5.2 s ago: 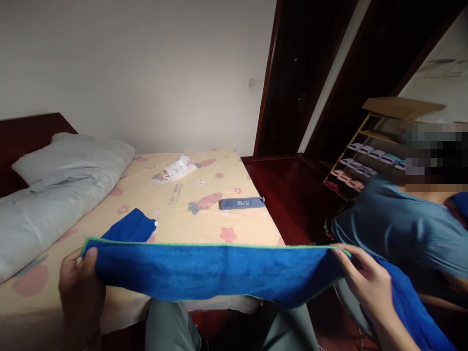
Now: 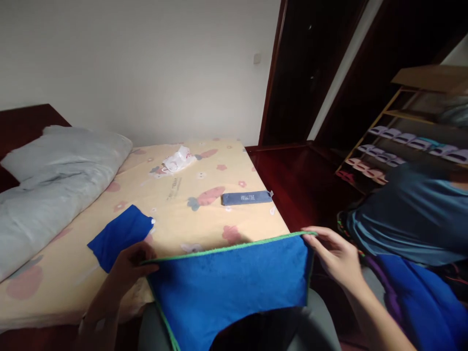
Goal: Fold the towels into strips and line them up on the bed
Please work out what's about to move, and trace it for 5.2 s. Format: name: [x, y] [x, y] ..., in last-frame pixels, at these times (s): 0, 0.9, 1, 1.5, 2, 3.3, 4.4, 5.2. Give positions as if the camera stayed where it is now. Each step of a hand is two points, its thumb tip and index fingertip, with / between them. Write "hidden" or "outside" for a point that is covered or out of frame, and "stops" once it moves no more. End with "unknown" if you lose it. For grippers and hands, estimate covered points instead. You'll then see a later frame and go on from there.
blue towel with green trim: [230, 286] [226, 243] [227, 243] [228, 249] [228, 250] [229, 257] [228, 247] [228, 241]
left hand: [162, 258]/[150, 254] [188, 267]/[185, 277] [189, 269]/[184, 278] [189, 287]/[189, 279] [182, 290]/[187, 283] [196, 223]/[197, 226] [189, 284]/[196, 277] [188, 264]/[189, 264]
right hand: [303, 235]/[301, 230] [270, 257]/[274, 266] [272, 255]/[275, 262] [278, 280]/[272, 269] [283, 276]/[277, 271] [255, 217]/[255, 218] [276, 275]/[268, 265] [274, 251]/[271, 252]

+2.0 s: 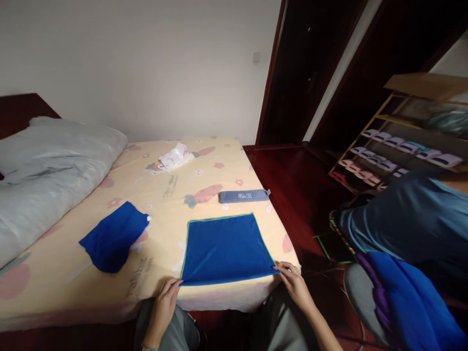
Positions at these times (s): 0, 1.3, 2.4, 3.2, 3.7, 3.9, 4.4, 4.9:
blue towel with green trim: [225, 248] [226, 254] [225, 245] [225, 239] stops
left hand: [178, 288]/[184, 281] [192, 221]/[193, 224] [186, 282]/[192, 275] [185, 262]/[186, 261] [190, 259]/[189, 258] [187, 257]/[186, 255] [188, 258]/[189, 255] [188, 259]/[187, 258]
right hand: [279, 273]/[273, 268] [252, 215]/[252, 217] [272, 272]/[264, 263] [271, 249]/[268, 250] [266, 248]/[266, 251] [268, 245]/[267, 245] stops

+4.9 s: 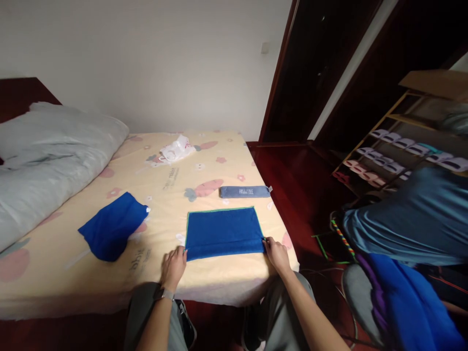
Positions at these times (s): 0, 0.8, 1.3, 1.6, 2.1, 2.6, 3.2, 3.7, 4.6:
left hand: [186, 251]/[185, 250] [214, 265]/[216, 249] [206, 266]/[207, 248] [197, 266]/[198, 247] [186, 258]/[195, 247] [184, 251]/[188, 245] [180, 251]/[187, 244] [182, 252]/[185, 247] [187, 242]/[188, 236]
right hand: [264, 240]/[266, 240] [215, 268]/[216, 249] [247, 257]/[250, 241] [255, 256]/[256, 241] [266, 252]/[255, 238] [266, 243]/[261, 237] [269, 242]/[264, 238] [268, 246]/[264, 243] [265, 236]/[261, 237]

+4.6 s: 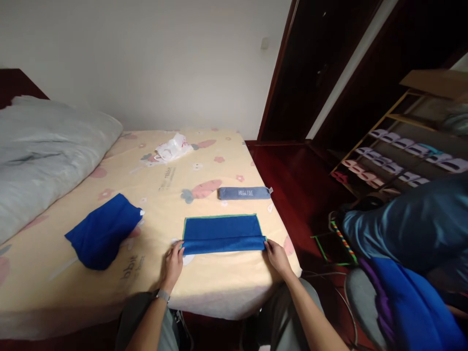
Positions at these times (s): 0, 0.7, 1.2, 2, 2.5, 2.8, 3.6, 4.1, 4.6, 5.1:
left hand: [183, 249]/[184, 242] [194, 253]/[197, 242] [214, 263]/[215, 245] [183, 255]/[190, 242] [183, 251]/[186, 243] [182, 251]/[187, 243] [181, 241]/[183, 235] [186, 238]/[184, 230] [220, 245]/[223, 230] [191, 245]/[199, 232]
right hand: [266, 241]/[261, 242] [263, 242]/[262, 231] [225, 260]/[224, 242] [267, 249]/[260, 236] [268, 251]/[261, 237] [266, 244]/[261, 237] [265, 231]/[263, 233] [263, 230]/[262, 225] [231, 243]/[228, 229] [257, 239]/[249, 227]

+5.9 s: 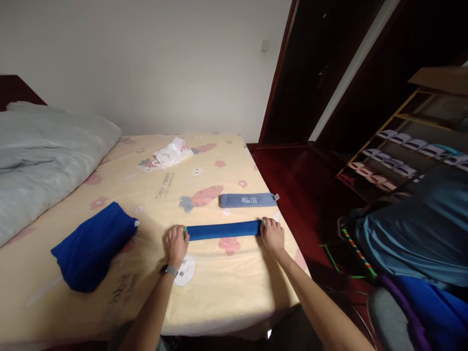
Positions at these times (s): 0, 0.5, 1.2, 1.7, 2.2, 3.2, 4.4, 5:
blue towel with green trim: [224, 230] [223, 230] [224, 229] [233, 232] [233, 255] [259, 207] [256, 213] [256, 213]
left hand: [188, 231]/[188, 227] [211, 240]/[211, 224] [191, 241]/[194, 229] [209, 255]/[211, 251] [228, 272]/[229, 270] [226, 211]/[223, 212] [100, 273]/[93, 268] [61, 255]/[64, 258]
right hand: [260, 224]/[260, 218] [234, 238]/[231, 223] [263, 225]/[257, 219] [262, 218]/[255, 211] [251, 245]/[241, 237] [296, 199]/[297, 201] [280, 272]/[280, 262] [280, 270]/[279, 260]

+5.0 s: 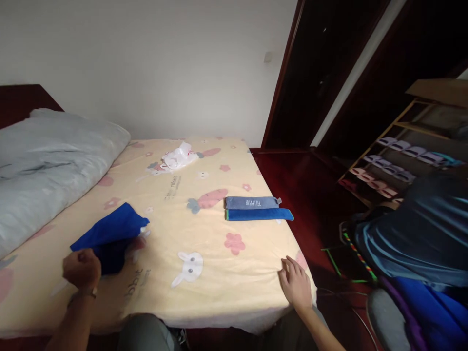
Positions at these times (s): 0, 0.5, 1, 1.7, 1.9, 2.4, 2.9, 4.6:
plain royal blue towel: [110, 238] [152, 255] [181, 302] [197, 337] [202, 334] outside outside [232, 268]
left hand: [86, 249]/[88, 252] [217, 268]/[219, 268] outside/[267, 339] outside outside [267, 335]/[269, 311] outside unknown
right hand: [283, 270]/[282, 261] [274, 279]/[271, 271] [279, 342]/[273, 339] outside/[279, 349] outside/[278, 337] outside outside/[318, 337] [293, 227]/[290, 225]

